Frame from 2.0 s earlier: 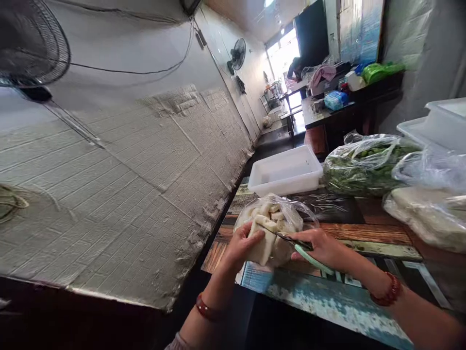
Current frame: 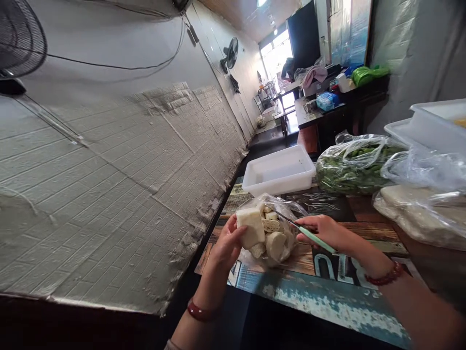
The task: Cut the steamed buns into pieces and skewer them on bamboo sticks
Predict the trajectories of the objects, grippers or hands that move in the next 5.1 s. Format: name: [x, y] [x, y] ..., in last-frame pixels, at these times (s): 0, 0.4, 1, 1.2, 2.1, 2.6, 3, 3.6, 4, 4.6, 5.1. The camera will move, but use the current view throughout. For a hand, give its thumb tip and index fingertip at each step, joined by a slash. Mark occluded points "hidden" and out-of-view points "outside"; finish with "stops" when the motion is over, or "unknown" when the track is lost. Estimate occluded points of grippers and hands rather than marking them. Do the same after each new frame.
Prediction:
scissors with mint-green handles: [303, 229] [301, 239] [299, 244] [297, 242] [298, 241] [300, 244] [299, 244] [298, 244] [297, 242] [294, 242] [292, 242]
white steamed bun chunk: [250, 227] [250, 228] [255, 233] [254, 233] [253, 233] [255, 234] [258, 236] [261, 241] [262, 237] [260, 237] [260, 241]
left hand: [247, 226]/[247, 213] [246, 226]/[248, 215] [258, 229]/[258, 219] [257, 229]/[258, 220] [253, 228]/[255, 218] [254, 229]/[257, 221] [259, 232]/[258, 224] [266, 237]/[265, 228] [261, 231]/[267, 226] [261, 230]/[265, 227] [262, 231]/[268, 231]
right hand: [294, 236]/[291, 231] [297, 260]/[286, 228] [295, 265]/[285, 233] [293, 260]/[284, 235] [296, 262]/[286, 235] [299, 265]/[284, 240] [296, 265]/[285, 233] [295, 265]/[282, 237] [294, 263]/[283, 234] [288, 254]/[282, 241] [289, 256]/[279, 234]

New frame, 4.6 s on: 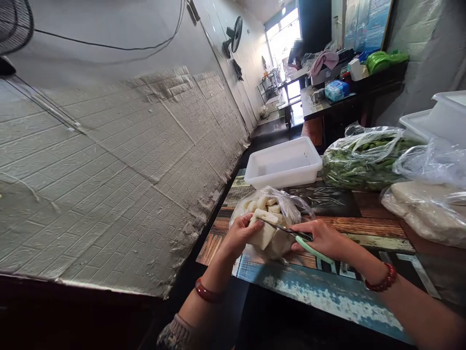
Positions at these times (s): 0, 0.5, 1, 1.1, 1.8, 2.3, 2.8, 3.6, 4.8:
scissors with mint-green handles: [296, 236] [295, 237] [293, 235] [292, 235] [297, 237] [289, 234] [316, 209] [319, 180] [325, 248]
white steamed bun chunk: [262, 230] [263, 235] [263, 233] [261, 233] [261, 233] [261, 232] [249, 229] hidden [257, 220]
clear plastic bag of bun pieces: [273, 220] [273, 220] [273, 220] [273, 220] [273, 220] [273, 220] [272, 220] [262, 215] [275, 218]
left hand: [264, 224]/[268, 221] [265, 225]/[270, 225] [264, 222]/[268, 222] [264, 222]/[268, 223] [262, 221]/[266, 221] [264, 222]/[268, 221] [245, 219]/[250, 214] unknown
right hand: [290, 248]/[284, 235] [291, 250]/[281, 228] [286, 248]/[281, 240] [285, 247]/[285, 245] [294, 251]/[284, 234] [283, 244]/[280, 236] [302, 213]/[301, 203] [298, 189]/[304, 178] [322, 272]/[310, 228]

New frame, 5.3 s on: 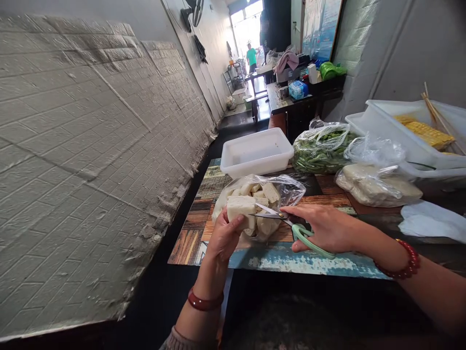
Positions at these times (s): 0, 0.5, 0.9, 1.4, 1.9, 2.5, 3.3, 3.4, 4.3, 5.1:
white steamed bun chunk: [241, 211] [241, 214] [243, 213] [244, 209] [246, 209] [246, 210] [248, 210] [248, 208] [249, 208] [251, 214]
left hand: [244, 216]/[243, 200] [244, 220]/[244, 203] [247, 217]/[247, 202] [247, 211]/[245, 197] [250, 211]/[248, 197] [251, 211]/[249, 197] [252, 210]/[251, 196] [250, 208]/[251, 196] [252, 209]/[252, 200] [254, 212]/[258, 208]
right hand: [291, 250]/[280, 209] [288, 253]/[275, 211] [286, 249]/[277, 220] [292, 249]/[278, 212] [292, 247]/[280, 216] [292, 246]/[279, 214] [290, 230]/[279, 214] [290, 229]/[281, 214] [291, 236]/[278, 210] [287, 232]/[277, 220]

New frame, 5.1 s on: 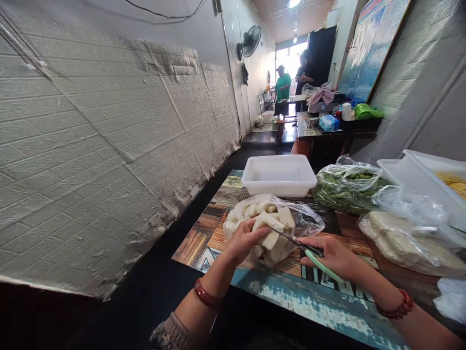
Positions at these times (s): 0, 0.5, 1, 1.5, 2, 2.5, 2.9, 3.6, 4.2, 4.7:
scissors with mint-green handles: [306, 250] [307, 249] [301, 249] [300, 247] [299, 248] [296, 247] [295, 247] [296, 239] [311, 248] [304, 252]
white steamed bun chunk: [267, 232] [266, 229] [268, 235] [273, 234] [272, 234] [268, 233] [266, 235] [265, 232] [257, 220] [256, 216]
left hand: [271, 230]/[274, 227] [262, 224]/[265, 222] [269, 228]/[273, 226] [273, 227]/[269, 227] [271, 222]/[272, 225] [271, 225]/[270, 229] [270, 225]/[270, 231] [267, 226]/[267, 226] [260, 224]/[259, 211] [260, 221]/[259, 210]
right hand: [300, 262]/[290, 246] [305, 265]/[293, 240] [297, 266]/[285, 237] [295, 263]/[284, 234] [293, 261]/[284, 239] [286, 255]/[278, 244] [287, 258]/[281, 245] [286, 246]/[288, 249] [305, 262]/[297, 234] [297, 275]/[290, 235]

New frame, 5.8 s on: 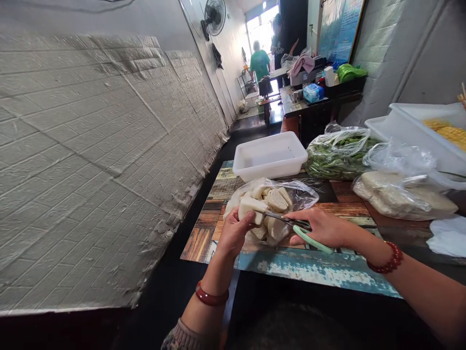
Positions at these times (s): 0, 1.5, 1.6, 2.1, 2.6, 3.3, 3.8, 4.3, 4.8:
white steamed bun chunk: [250, 211] [255, 210] [255, 210] [256, 211] [258, 211] [261, 211] [263, 215] stops
left hand: [255, 213]/[255, 205] [259, 213]/[263, 210] [259, 213]/[263, 210] [260, 211]/[264, 207] [258, 207]/[260, 206] [263, 209]/[258, 209] [265, 212]/[262, 212] stops
right hand: [289, 242]/[281, 222] [293, 241]/[282, 222] [292, 239]/[282, 224] [295, 236]/[288, 226] [300, 243]/[288, 221] [298, 246]/[283, 223] [294, 246]/[280, 224] [294, 244]/[282, 228] [289, 241]/[280, 231]

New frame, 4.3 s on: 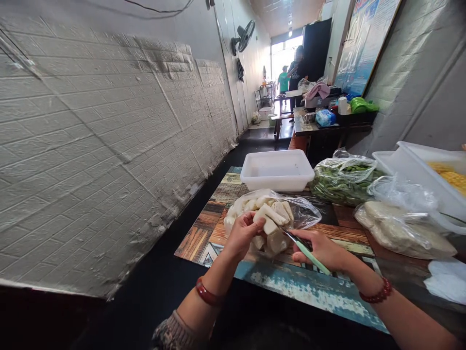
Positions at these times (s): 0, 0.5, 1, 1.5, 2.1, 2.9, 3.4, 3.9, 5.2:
scissors with mint-green handles: [299, 244] [298, 244] [299, 242] [296, 242] [296, 243] [293, 239] [292, 236] [293, 236] [302, 220]
white steamed bun chunk: [266, 223] [266, 222] [266, 221] [267, 222] [267, 222] [263, 223] [262, 223] [263, 222] [256, 215]
left hand: [267, 219]/[265, 220] [270, 219]/[266, 220] [269, 217]/[268, 223] [272, 219]/[270, 225] [269, 216]/[268, 220] [268, 216]/[265, 223] [264, 216]/[263, 217] [264, 215]/[264, 218] [248, 214]/[243, 210]
right hand: [293, 257]/[283, 240] [289, 254]/[281, 242] [290, 254]/[281, 234] [288, 253]/[278, 233] [286, 251]/[280, 234] [282, 244]/[277, 239] [283, 246]/[279, 241] [284, 245]/[281, 241] [294, 223]/[283, 218]

